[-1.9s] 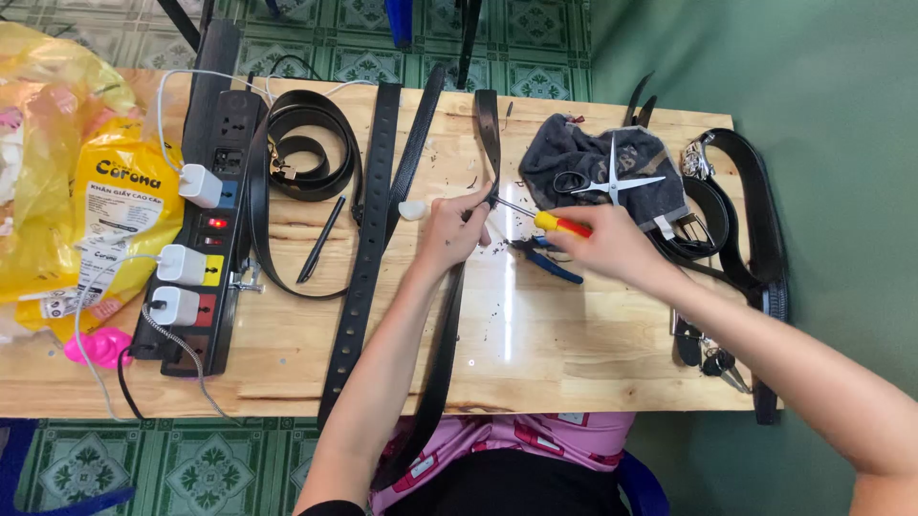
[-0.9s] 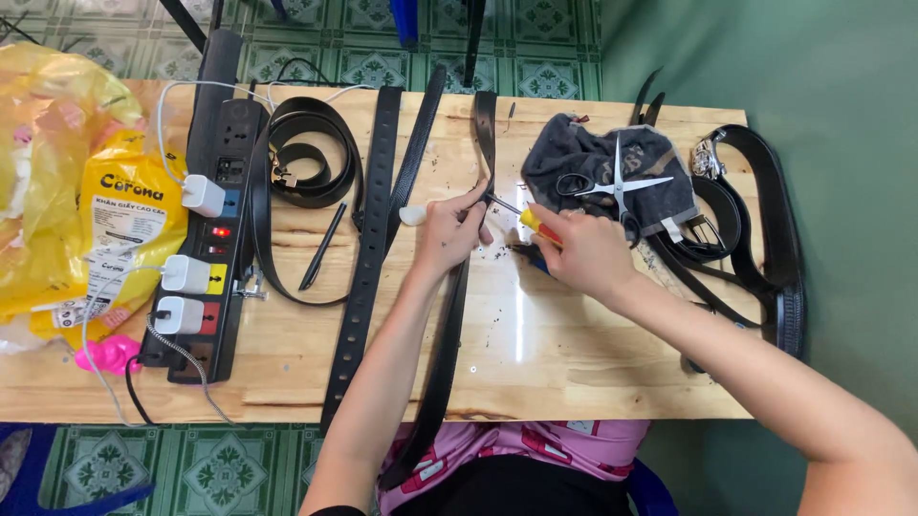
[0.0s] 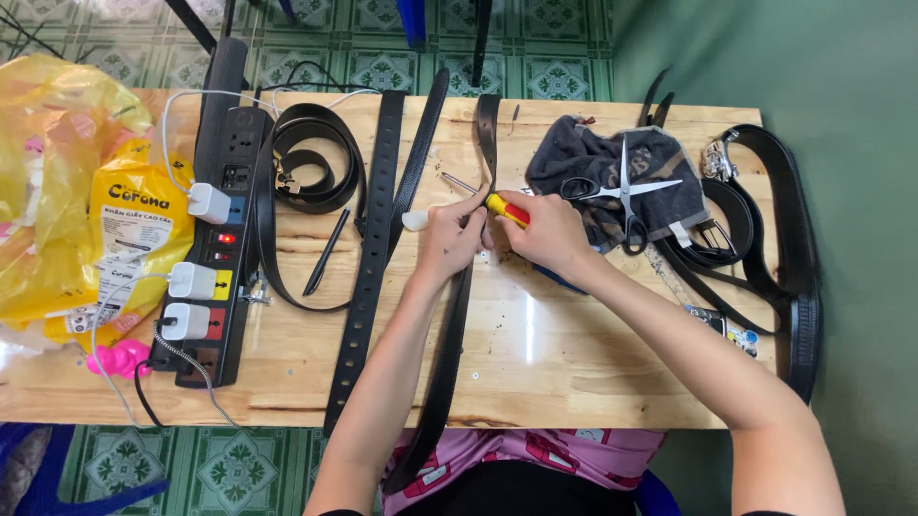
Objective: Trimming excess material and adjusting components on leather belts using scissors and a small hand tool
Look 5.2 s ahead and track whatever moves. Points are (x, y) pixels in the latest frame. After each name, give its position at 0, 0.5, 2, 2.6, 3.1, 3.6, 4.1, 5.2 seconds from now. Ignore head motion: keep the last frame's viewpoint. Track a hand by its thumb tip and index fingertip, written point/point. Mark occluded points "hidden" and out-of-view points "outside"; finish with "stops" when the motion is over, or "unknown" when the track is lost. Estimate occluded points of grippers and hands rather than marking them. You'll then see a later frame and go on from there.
black leather belt strap: (460, 287) (531, 273) (521, 261) (523, 259) (519, 251) (520, 248) (515, 255) (512, 282)
yellow and red screwdriver: (498, 205) (560, 238) (508, 231) (512, 222) (509, 217) (505, 223) (501, 224) (508, 233)
black-handled scissors: (624, 192) (624, 192) (624, 190) (641, 228) (565, 250) (562, 247) (561, 248) (552, 242)
left hand: (480, 212)/(492, 187) (541, 236)/(503, 210) (528, 226)/(514, 195) (505, 218)/(526, 189) (521, 221)/(528, 188) (522, 225)/(528, 189) (516, 225)/(525, 190) (526, 234)/(522, 215)
right hand: (502, 222)/(499, 196) (549, 250)/(552, 227) (615, 212)/(633, 180) (629, 207)/(648, 181) (568, 248)/(561, 230) (571, 240)/(560, 232) (569, 242)/(557, 232) (556, 237)/(544, 224)

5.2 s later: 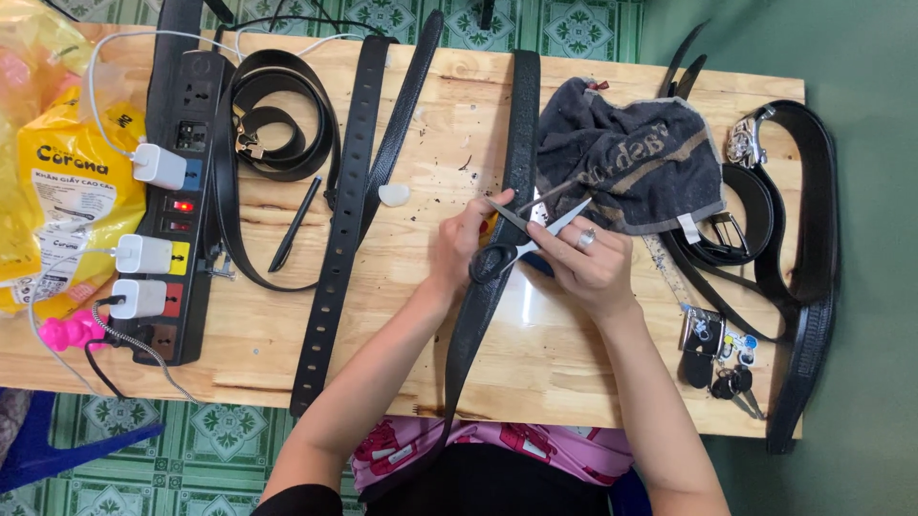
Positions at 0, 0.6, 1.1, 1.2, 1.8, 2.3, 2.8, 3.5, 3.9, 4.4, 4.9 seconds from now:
yellow and red screwdriver: (489, 225) (482, 220) (488, 227) (496, 230) (497, 231) (490, 229) (487, 228) (514, 213) (519, 218) (497, 231) (498, 233)
black-handled scissors: (535, 242) (545, 248) (539, 245) (535, 244) (536, 245) (539, 248) (535, 249) (517, 245) (518, 249) (527, 250) (532, 253)
left hand: (508, 228)/(506, 205) (502, 220)/(509, 186) (504, 228)/(505, 210) (509, 231)/(511, 225) (512, 231)/(519, 202) (516, 248)/(511, 201) (511, 245)/(508, 199) (508, 213)/(509, 208) (506, 220)/(509, 209) (499, 248)/(512, 217) (514, 246)/(512, 205)

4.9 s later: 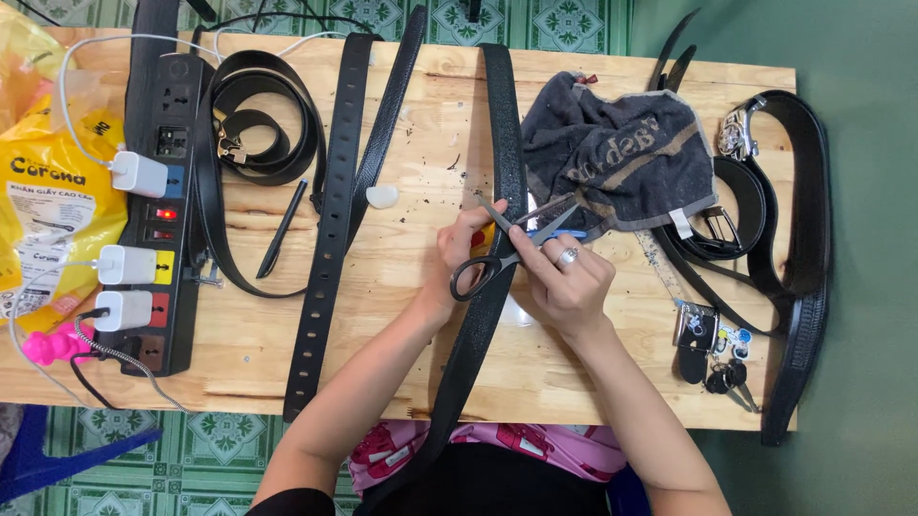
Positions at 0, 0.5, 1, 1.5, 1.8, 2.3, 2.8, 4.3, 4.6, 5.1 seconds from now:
black leather belt strap: (495, 282) (501, 283) (495, 283) (492, 281) (496, 282) (496, 286) (491, 293) (490, 297) (475, 300) (483, 286)
yellow and red screwdriver: (488, 232) (487, 246) (486, 234) (485, 223) (485, 222) (511, 207) (507, 203) (522, 228) (509, 226) (518, 210)
black-handled scissors: (522, 252) (527, 257) (527, 256) (510, 261) (511, 260) (504, 269) (479, 269) (505, 275) (493, 260) (497, 253)
left hand: (504, 246)/(502, 203) (511, 243)/(503, 205) (505, 239)/(501, 199) (488, 223)/(503, 198) (490, 228)/(499, 194) (482, 242)/(489, 193) (498, 250)/(493, 192) (508, 249)/(510, 201) (469, 289)/(508, 215) (516, 252)/(505, 184)
right hand: (529, 249)/(511, 232) (533, 252)/(518, 240) (530, 255)/(521, 240) (529, 276)/(511, 237) (529, 273)/(511, 239) (532, 286)/(507, 251) (507, 287)/(481, 251) (527, 278)/(501, 259) (510, 263)/(485, 240) (513, 260)/(488, 244)

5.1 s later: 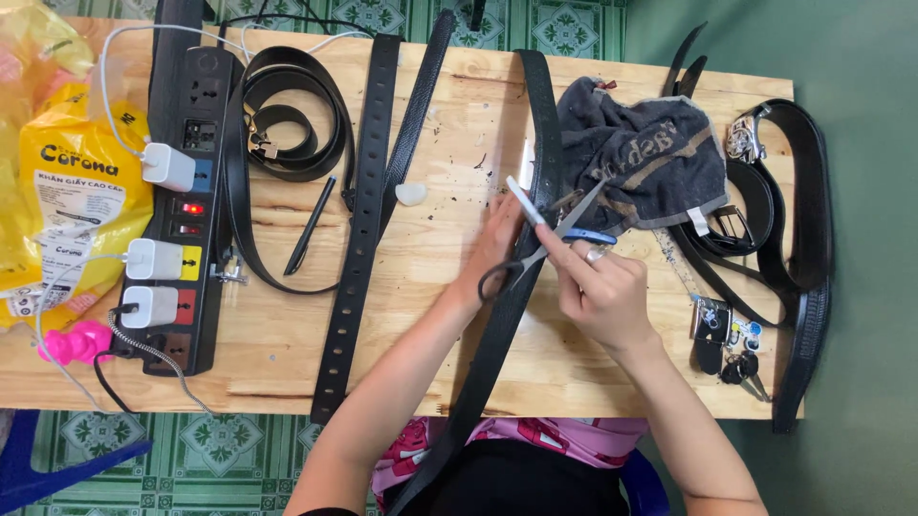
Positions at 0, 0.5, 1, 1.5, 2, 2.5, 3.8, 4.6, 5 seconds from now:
black leather belt strap: (521, 281) (526, 275) (522, 277) (525, 272) (521, 272) (522, 274) (551, 251) (548, 260) (548, 259)
yellow and red screwdriver: (555, 206) (557, 208) (559, 207) (555, 210) (548, 220) (554, 219) (539, 223) (518, 217) (516, 214)
black-handled scissors: (548, 245) (567, 250) (570, 250) (595, 243) (593, 236) (564, 237) (678, 188) stops
left hand: (557, 246)/(539, 182) (520, 218)/(537, 195) (531, 214)/(543, 189) (539, 243)/(555, 201) (548, 240)/(550, 240) (549, 247)/(552, 235) (554, 230)/(559, 211) stops
right hand: (562, 252)/(538, 237) (575, 258)/(557, 243) (585, 251)/(558, 243) (604, 239)/(580, 240) (598, 234)/(577, 245) (572, 236)/(549, 242) (579, 237)/(590, 210) (619, 237)/(616, 239) (613, 234)/(604, 231)

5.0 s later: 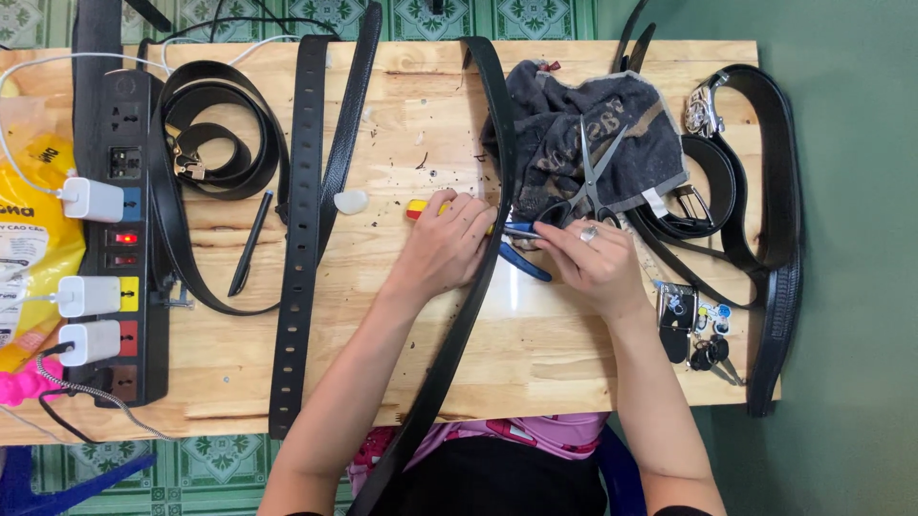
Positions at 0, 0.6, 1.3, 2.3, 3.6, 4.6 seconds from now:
yellow and red screwdriver: (452, 216) (447, 213) (441, 209) (433, 199) (418, 215) (425, 215)
left hand: (488, 233)/(494, 217) (481, 235)/(492, 218) (477, 233)/(489, 221) (483, 225)/(486, 225) (468, 227)/(477, 221) (482, 233)/(492, 230)
right hand: (541, 234)/(535, 232) (526, 242)/(523, 241) (512, 244)/(512, 241) (526, 241)/(534, 241) (516, 236)/(515, 249) (503, 244)/(502, 254)

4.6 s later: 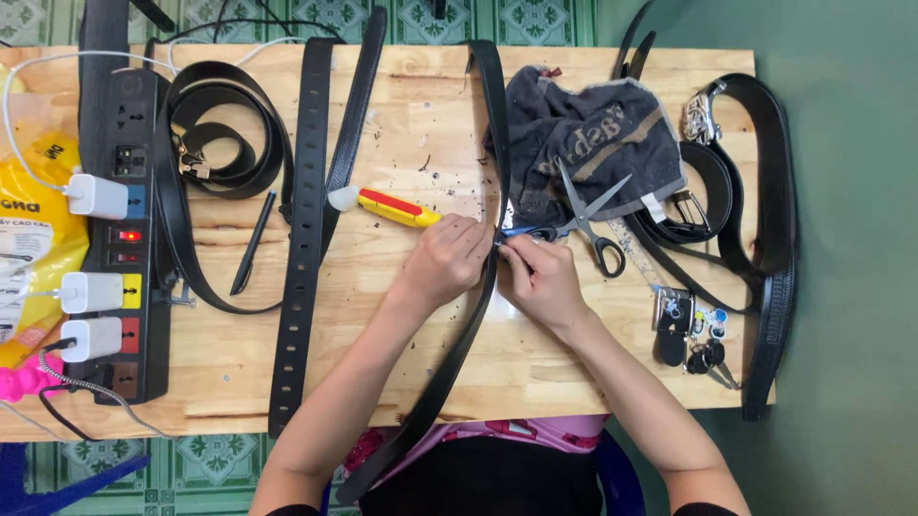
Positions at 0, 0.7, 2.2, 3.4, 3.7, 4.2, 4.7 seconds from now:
black leather belt strap: (489, 269) (484, 270) (472, 287) (494, 293) (517, 267) (507, 259) (489, 269)
yellow and red screwdriver: (427, 218) (415, 213) (434, 193) (394, 182) (398, 184) (415, 193) (420, 208)
left hand: (483, 237)/(493, 233) (483, 243)/(482, 237) (482, 217)/(468, 245) (444, 202)/(430, 232) (465, 225)/(449, 236) (462, 228)/(463, 228) (506, 253)/(502, 229)
right hand: (504, 247)/(503, 258) (525, 235)/(493, 226) (501, 266)/(473, 263) (482, 317)/(471, 328) (528, 244)/(520, 237) (535, 229)/(531, 224) (511, 252)/(524, 217)

